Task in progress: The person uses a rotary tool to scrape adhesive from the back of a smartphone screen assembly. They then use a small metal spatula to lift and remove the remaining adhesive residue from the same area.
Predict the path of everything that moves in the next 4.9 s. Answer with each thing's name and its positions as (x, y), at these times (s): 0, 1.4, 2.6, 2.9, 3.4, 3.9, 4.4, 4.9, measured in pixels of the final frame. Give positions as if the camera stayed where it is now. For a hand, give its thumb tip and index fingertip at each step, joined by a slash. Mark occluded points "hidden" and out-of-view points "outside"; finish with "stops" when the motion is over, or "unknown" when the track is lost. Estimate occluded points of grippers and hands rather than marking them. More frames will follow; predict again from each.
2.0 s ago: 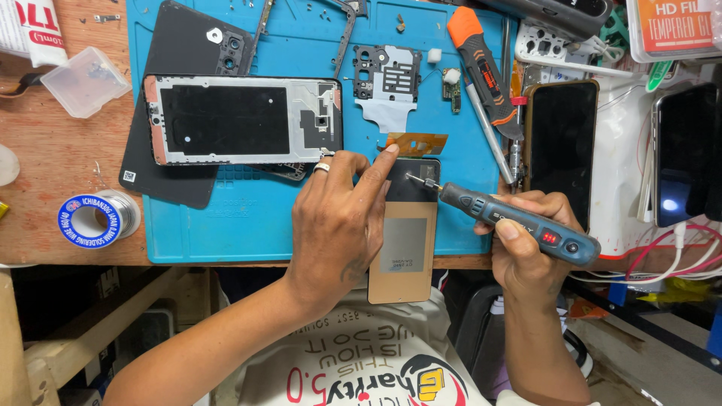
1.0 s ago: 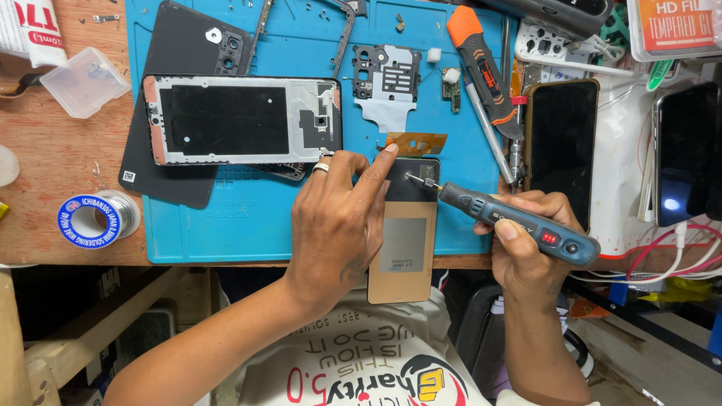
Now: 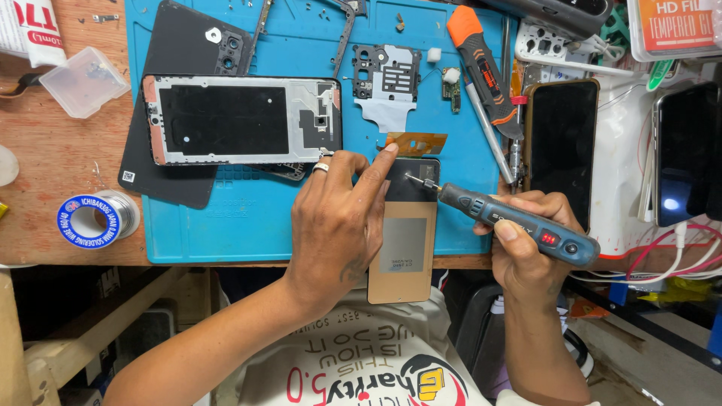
blue-grey rotary tool: (517, 224) (517, 226) (534, 226) (549, 236) (549, 320) (493, 341) (565, 325) (551, 242)
copper-backed phone screen assembly: (404, 229) (403, 231) (405, 229) (404, 231) (412, 238) (412, 252) (430, 244) (409, 246)
left hand: (383, 188)/(392, 148) (383, 189)/(392, 150) (383, 188)/(395, 149) (412, 167)/(417, 126) (427, 160)/(413, 148) (427, 163)/(413, 152) (392, 182)/(377, 175) (338, 243)/(329, 189)
right hand: (506, 222)/(516, 214) (504, 222)/(516, 215) (529, 228)/(537, 219) (554, 244)/(553, 225) (580, 333)/(549, 303) (521, 343)/(490, 320) (599, 335)/(560, 308) (581, 244)/(549, 237)

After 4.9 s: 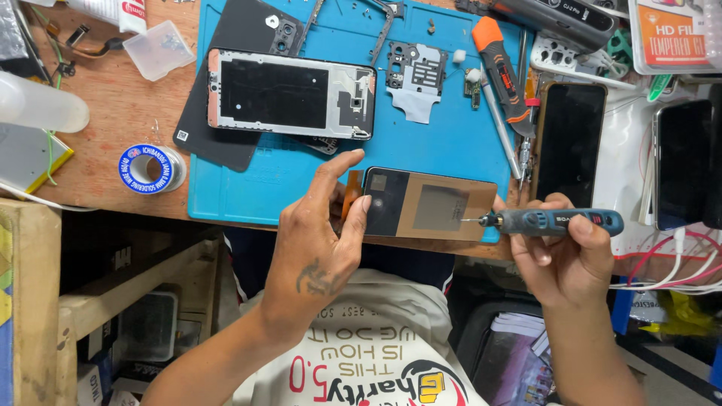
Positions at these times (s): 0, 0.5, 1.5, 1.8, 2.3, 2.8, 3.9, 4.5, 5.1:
blue-grey rotary tool: (553, 222) (537, 212) (476, 224) (475, 222) (477, 218) stops
copper-backed phone screen assembly: (429, 206) (414, 200) (408, 199) stops
left hand: (365, 200)/(360, 152) (355, 199)/(348, 167) (350, 198)/(338, 154) (347, 201)/(338, 149) (348, 209)/(337, 150) stops
right hand: (581, 223)/(551, 218) (554, 219)/(537, 205) (460, 229)/(474, 205) (459, 228)/(472, 203) (460, 220)/(473, 203) stops

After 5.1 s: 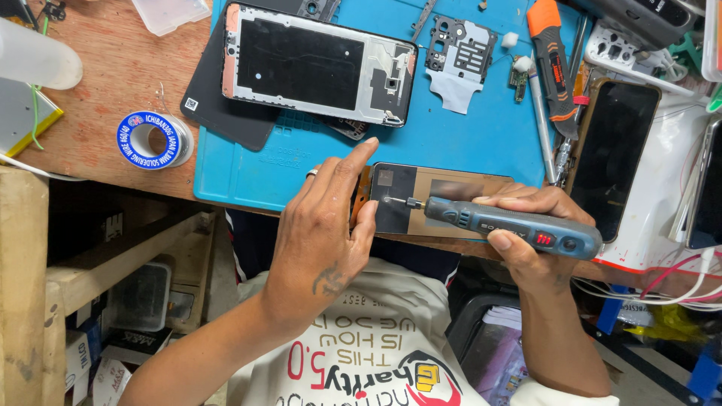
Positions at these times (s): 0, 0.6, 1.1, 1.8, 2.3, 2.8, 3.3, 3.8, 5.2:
blue-grey rotary tool: (512, 227) (510, 228) (510, 228) (510, 228) (510, 228) (510, 228) (528, 206) (517, 192) (513, 192)
right hand: (495, 228)/(508, 212) (492, 229)/(507, 211) (493, 229)/(508, 212) (493, 228)/(507, 212) (493, 228)/(506, 212) (495, 228)/(507, 212) (528, 219)/(522, 186) (485, 201)/(498, 184) (477, 199)/(493, 180)

